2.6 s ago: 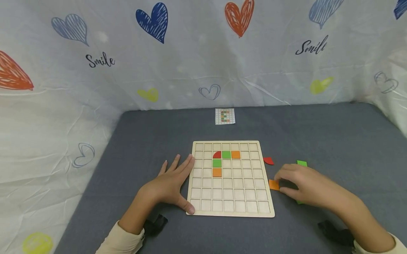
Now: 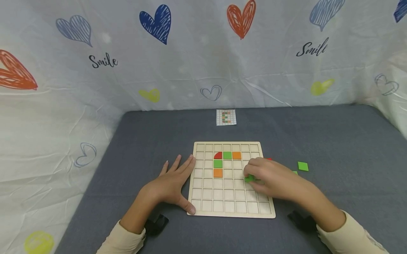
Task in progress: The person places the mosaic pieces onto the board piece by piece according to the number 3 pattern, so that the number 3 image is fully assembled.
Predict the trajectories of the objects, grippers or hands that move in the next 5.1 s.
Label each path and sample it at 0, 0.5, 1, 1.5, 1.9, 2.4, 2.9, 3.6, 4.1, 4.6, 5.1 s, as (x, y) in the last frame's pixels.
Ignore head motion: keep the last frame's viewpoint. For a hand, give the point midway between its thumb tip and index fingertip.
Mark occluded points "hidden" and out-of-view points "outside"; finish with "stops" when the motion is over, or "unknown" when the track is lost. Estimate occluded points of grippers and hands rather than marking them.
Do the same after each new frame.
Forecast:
green square tile: (249, 179) (239, 176) (232, 174) (228, 174) (227, 176) (228, 173) stops
green square tile: (295, 173) (295, 173) (295, 173) (295, 173) (295, 173) (295, 173) (295, 174) (295, 176) (291, 178) (282, 179) (271, 180)
right hand: (248, 181) (239, 178) (233, 177) (229, 177) (226, 180) (239, 184) (276, 180) (292, 179) (287, 180) (278, 180) (268, 182)

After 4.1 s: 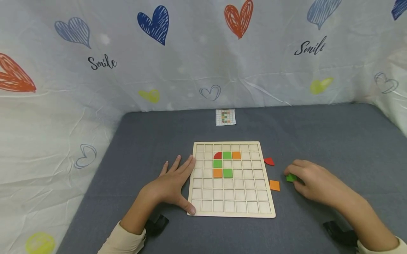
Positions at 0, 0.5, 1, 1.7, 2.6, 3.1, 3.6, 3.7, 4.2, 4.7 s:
green square tile: (291, 178) (282, 179) (271, 181) (248, 182) (222, 184) (216, 185) stops
right hand: (288, 180) (278, 180) (268, 183) (246, 184) (224, 186) (218, 188) (235, 182) (242, 179) (271, 168) (270, 167)

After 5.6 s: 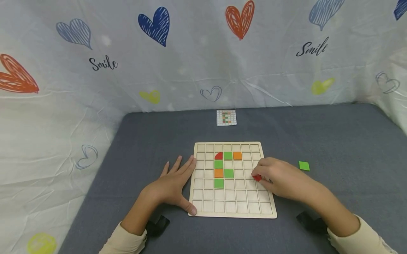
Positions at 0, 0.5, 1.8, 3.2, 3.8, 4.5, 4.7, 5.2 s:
red quarter-circle tile: (258, 178) (243, 186) (220, 199) (220, 194) stops
green square tile: (304, 166) (304, 166) (304, 166) (304, 166) (304, 165) (297, 167) (291, 169) (278, 176)
right hand: (256, 181) (242, 189) (220, 200) (235, 195) (289, 167) (292, 169) (286, 171) (273, 179)

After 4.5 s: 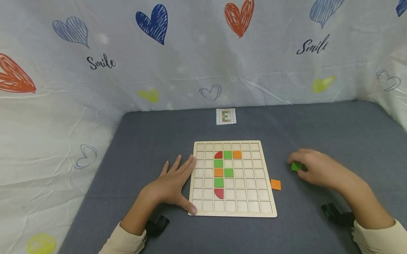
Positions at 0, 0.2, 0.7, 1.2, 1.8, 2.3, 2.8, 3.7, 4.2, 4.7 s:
green square tile: (297, 167) (291, 169) (278, 175) (261, 186) (240, 193) (231, 196) (228, 198) (230, 194) stops
right hand: (292, 169) (286, 171) (273, 179) (258, 187) (238, 195) (231, 199) (226, 201) (268, 193) (273, 190) (268, 194)

